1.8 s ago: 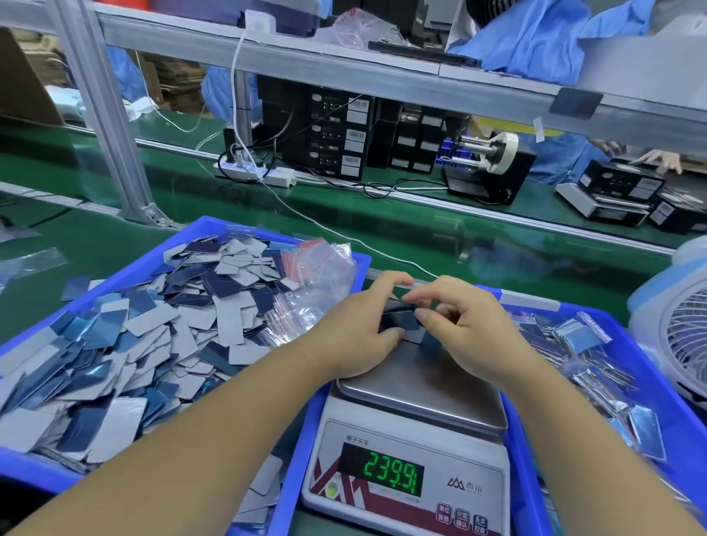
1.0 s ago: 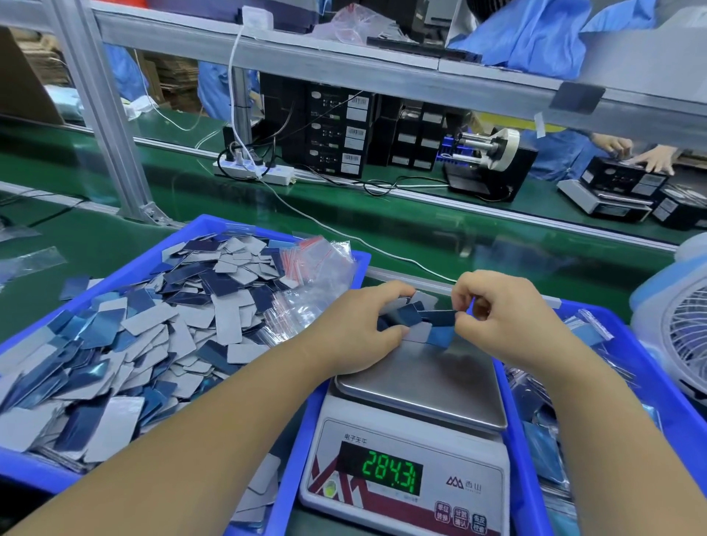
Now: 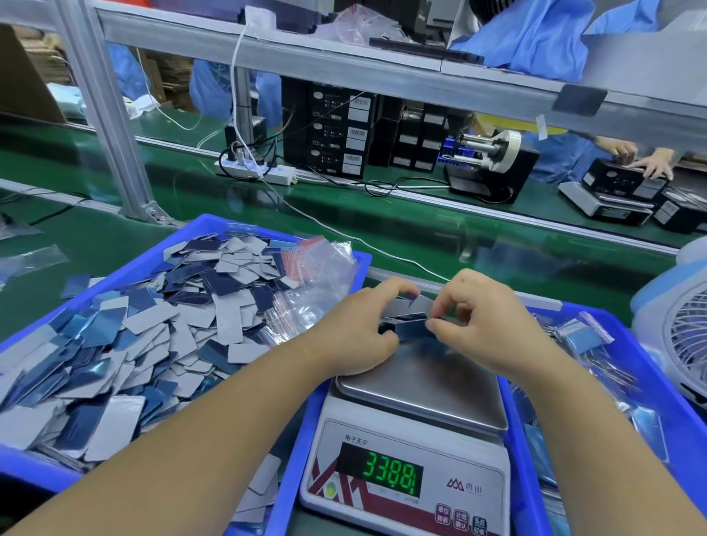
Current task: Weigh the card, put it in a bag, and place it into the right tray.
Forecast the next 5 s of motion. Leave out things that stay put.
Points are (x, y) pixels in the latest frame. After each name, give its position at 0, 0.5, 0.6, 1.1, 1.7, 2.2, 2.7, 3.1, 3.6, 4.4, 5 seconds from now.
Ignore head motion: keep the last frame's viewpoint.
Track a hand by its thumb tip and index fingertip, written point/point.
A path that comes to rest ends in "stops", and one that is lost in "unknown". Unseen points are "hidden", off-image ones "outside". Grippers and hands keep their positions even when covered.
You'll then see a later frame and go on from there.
left hand: (391, 333)/(419, 295) (409, 326)/(422, 279) (407, 324)/(416, 267) (407, 325)/(410, 307) (407, 325)/(412, 286) (408, 326)/(419, 298) (409, 325)/(409, 316) (409, 326)/(411, 314) (409, 325)/(410, 315) (396, 326)/(412, 317) (402, 334)/(412, 317)
right hand: (430, 323)/(438, 324) (426, 305)/(420, 293) (427, 307)/(419, 301) (469, 282)/(463, 283) (443, 302)/(449, 296) (436, 312)/(431, 306) (427, 318)/(418, 314) (414, 311)/(413, 310) (440, 314)/(449, 326) (441, 326)/(448, 338) (442, 320)/(433, 324)

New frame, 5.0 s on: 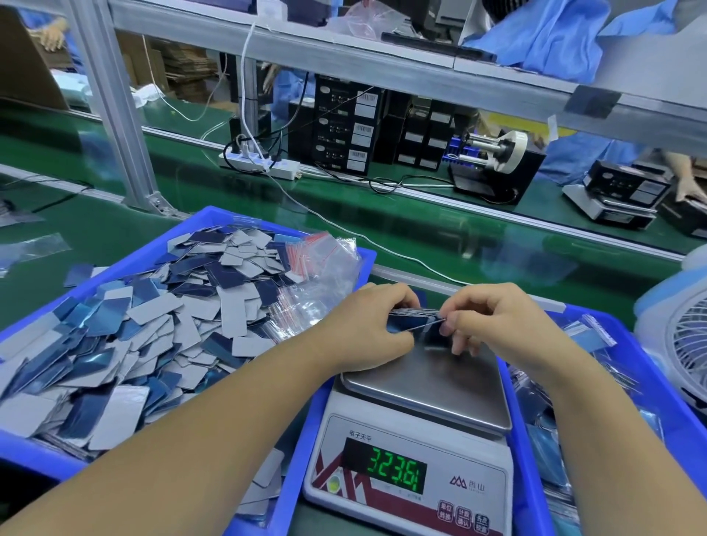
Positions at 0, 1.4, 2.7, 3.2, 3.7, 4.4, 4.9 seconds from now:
stack of blue and grey cards: (413, 319) (417, 320) (412, 320) (414, 319) (417, 317) (415, 319) (403, 302)
left hand: (407, 332)/(418, 315) (401, 319)/(416, 316) (401, 327)/(418, 316) (402, 325)/(417, 305) (403, 323)/(422, 286) (404, 323)/(421, 306) (396, 303)/(408, 286)
right hand: (448, 319)/(439, 322) (480, 310)/(481, 300) (442, 327)/(424, 318) (436, 320)/(432, 304) (440, 300)/(440, 302) (434, 307)/(424, 314) (412, 347)/(417, 331)

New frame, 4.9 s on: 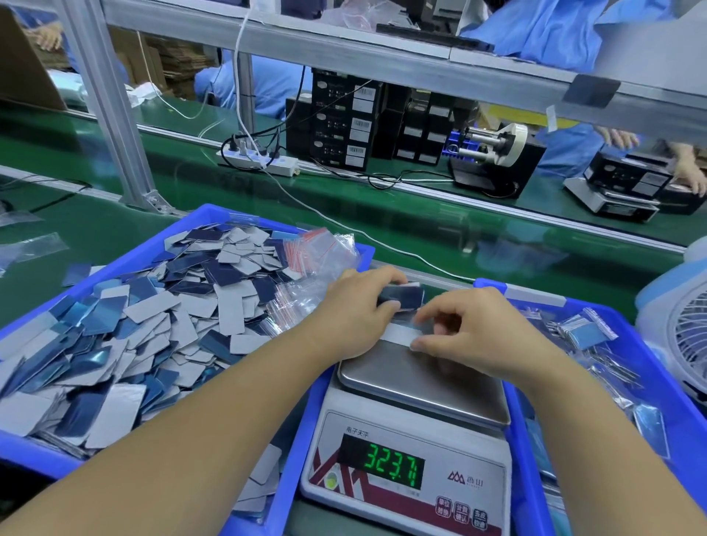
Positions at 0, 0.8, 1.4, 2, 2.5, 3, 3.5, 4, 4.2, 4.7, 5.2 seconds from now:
stack of blue and grey cards: (401, 297) (399, 304) (399, 297) (400, 309) (401, 307) (413, 313) (413, 317) (414, 327) (416, 314) (416, 299) (436, 289)
small clear zip bag: hidden hidden hidden hidden hidden hidden hidden hidden (327, 263) (393, 264) (398, 263)
left hand: (394, 299)/(406, 282) (391, 305)/(405, 289) (390, 297)/(401, 289) (387, 289)/(403, 292) (385, 317)/(413, 284) (397, 324)/(421, 267) (345, 262)/(359, 245) (276, 280)/(284, 285) (315, 256)/(318, 261) (384, 249)/(379, 254) (405, 307)/(395, 296)
right hand: (409, 343)/(415, 327) (422, 327)/(433, 321) (413, 334)/(433, 323) (427, 313)/(408, 308) (399, 311)/(399, 283) (403, 332)/(404, 322) (400, 333)/(402, 325) (403, 337)/(396, 324) (409, 323)/(407, 321) (415, 303)/(397, 294) (425, 291)/(422, 284)

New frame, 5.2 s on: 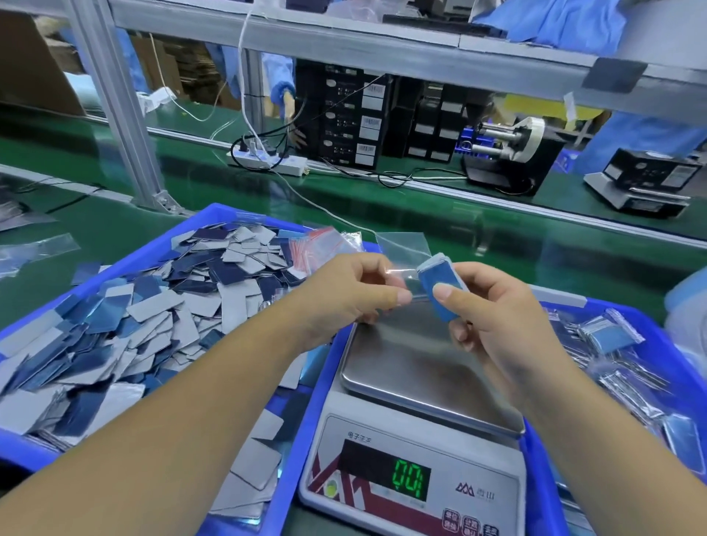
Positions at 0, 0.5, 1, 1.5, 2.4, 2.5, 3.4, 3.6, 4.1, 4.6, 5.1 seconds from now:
stack of blue and grey cards: (443, 286) (433, 292) (430, 327) (434, 294) (432, 293) (431, 292) (427, 297) (423, 301) (421, 293) (409, 273) (394, 269)
small clear zip bag: (402, 260) (378, 263) (367, 266) (367, 264) (376, 263) (378, 262) (385, 269) (385, 261) (394, 258) (394, 250) (386, 252)
left hand: (411, 306)/(399, 294) (404, 302)/(394, 314) (391, 281)/(392, 286) (393, 238)/(394, 285) (414, 286)/(420, 275) (417, 291)/(415, 275) (411, 282)/(413, 296) (412, 283)/(417, 292) (420, 293)/(428, 299) (422, 286)/(429, 298) (434, 289)/(425, 301)
right hand: (432, 289)/(428, 281) (421, 300)/(424, 284) (419, 334)/(409, 316) (430, 298)/(420, 284) (420, 295)/(418, 275) (419, 296)/(417, 277) (412, 301)/(420, 278) (416, 303)/(434, 279) (410, 299)/(437, 275) (427, 298)/(430, 279) (423, 295)/(426, 288)

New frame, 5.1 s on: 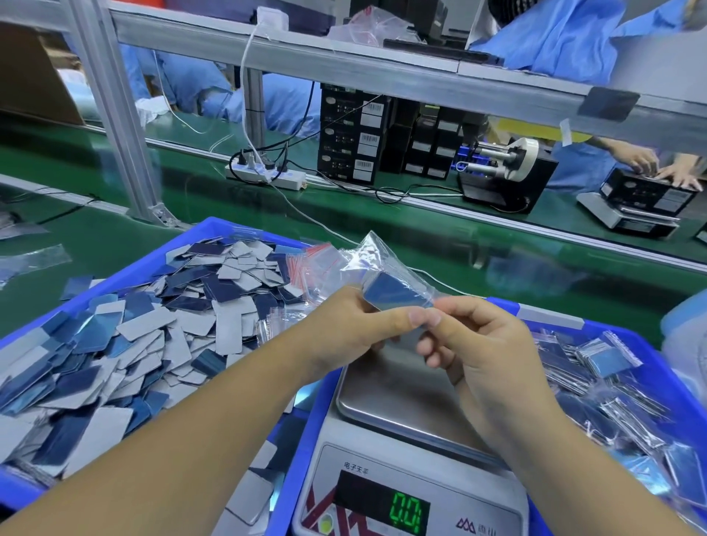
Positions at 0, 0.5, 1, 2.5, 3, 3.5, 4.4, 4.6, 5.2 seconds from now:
stack of blue and grey cards: (394, 294) (386, 308) (406, 325) (384, 354) (403, 349) (413, 351) (407, 351) (411, 353) (411, 357)
small clear zip bag: (387, 276) (390, 299) (412, 315) (396, 349) (403, 339) (410, 340) (407, 341) (410, 343) (408, 348)
left hand: (435, 316)/(426, 327) (433, 332)/(428, 339) (416, 326)/(418, 302) (391, 344)/(404, 328) (403, 349)/(402, 316) (405, 320)/(406, 311) (400, 309)/(401, 312) (404, 317)/(402, 316) (414, 326)/(411, 323)
right hand: (424, 322)/(427, 314) (414, 311)/(414, 309) (434, 314)/(446, 304) (460, 342)/(459, 349) (430, 333)/(434, 305) (438, 321)/(443, 299) (435, 317)/(462, 306) (435, 321)/(457, 312) (423, 329)/(445, 319)

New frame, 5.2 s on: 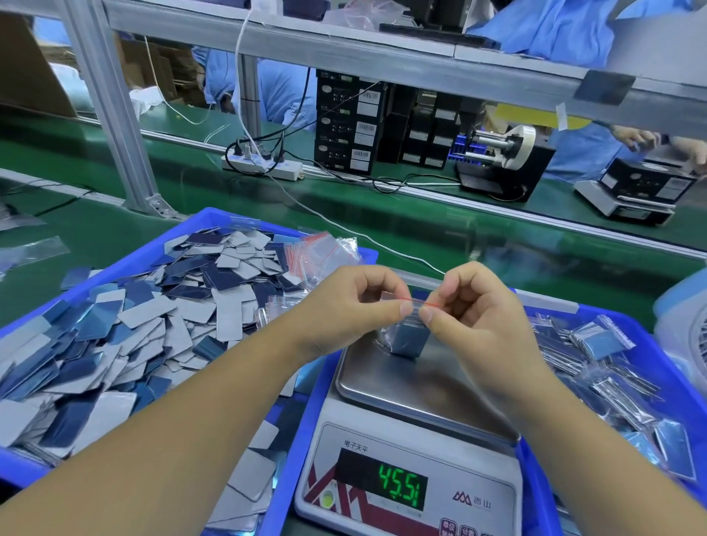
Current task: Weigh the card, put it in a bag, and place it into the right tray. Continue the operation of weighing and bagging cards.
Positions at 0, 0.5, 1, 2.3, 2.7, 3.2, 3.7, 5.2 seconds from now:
stack of blue and grey cards: (408, 338) (407, 342) (447, 329) (430, 361) (430, 353) hidden hidden hidden
small clear zip bag: (405, 329) (404, 331) (444, 315) (427, 358) (426, 353) hidden hidden hidden
left hand: (411, 308)/(408, 306) (411, 308)/(410, 310) (379, 266)/(372, 277) (348, 273)/(342, 305) (347, 278)/(344, 307) (349, 283)/(346, 309) (315, 252)/(309, 285) (155, 205)/(188, 242)
right hand: (419, 311)/(441, 300) (419, 311)/(444, 297) (463, 296)/(497, 278) (412, 317)/(431, 320) (425, 365)/(430, 346) (547, 387)/(591, 401) (430, 352)/(452, 358) (217, 291)/(243, 299)

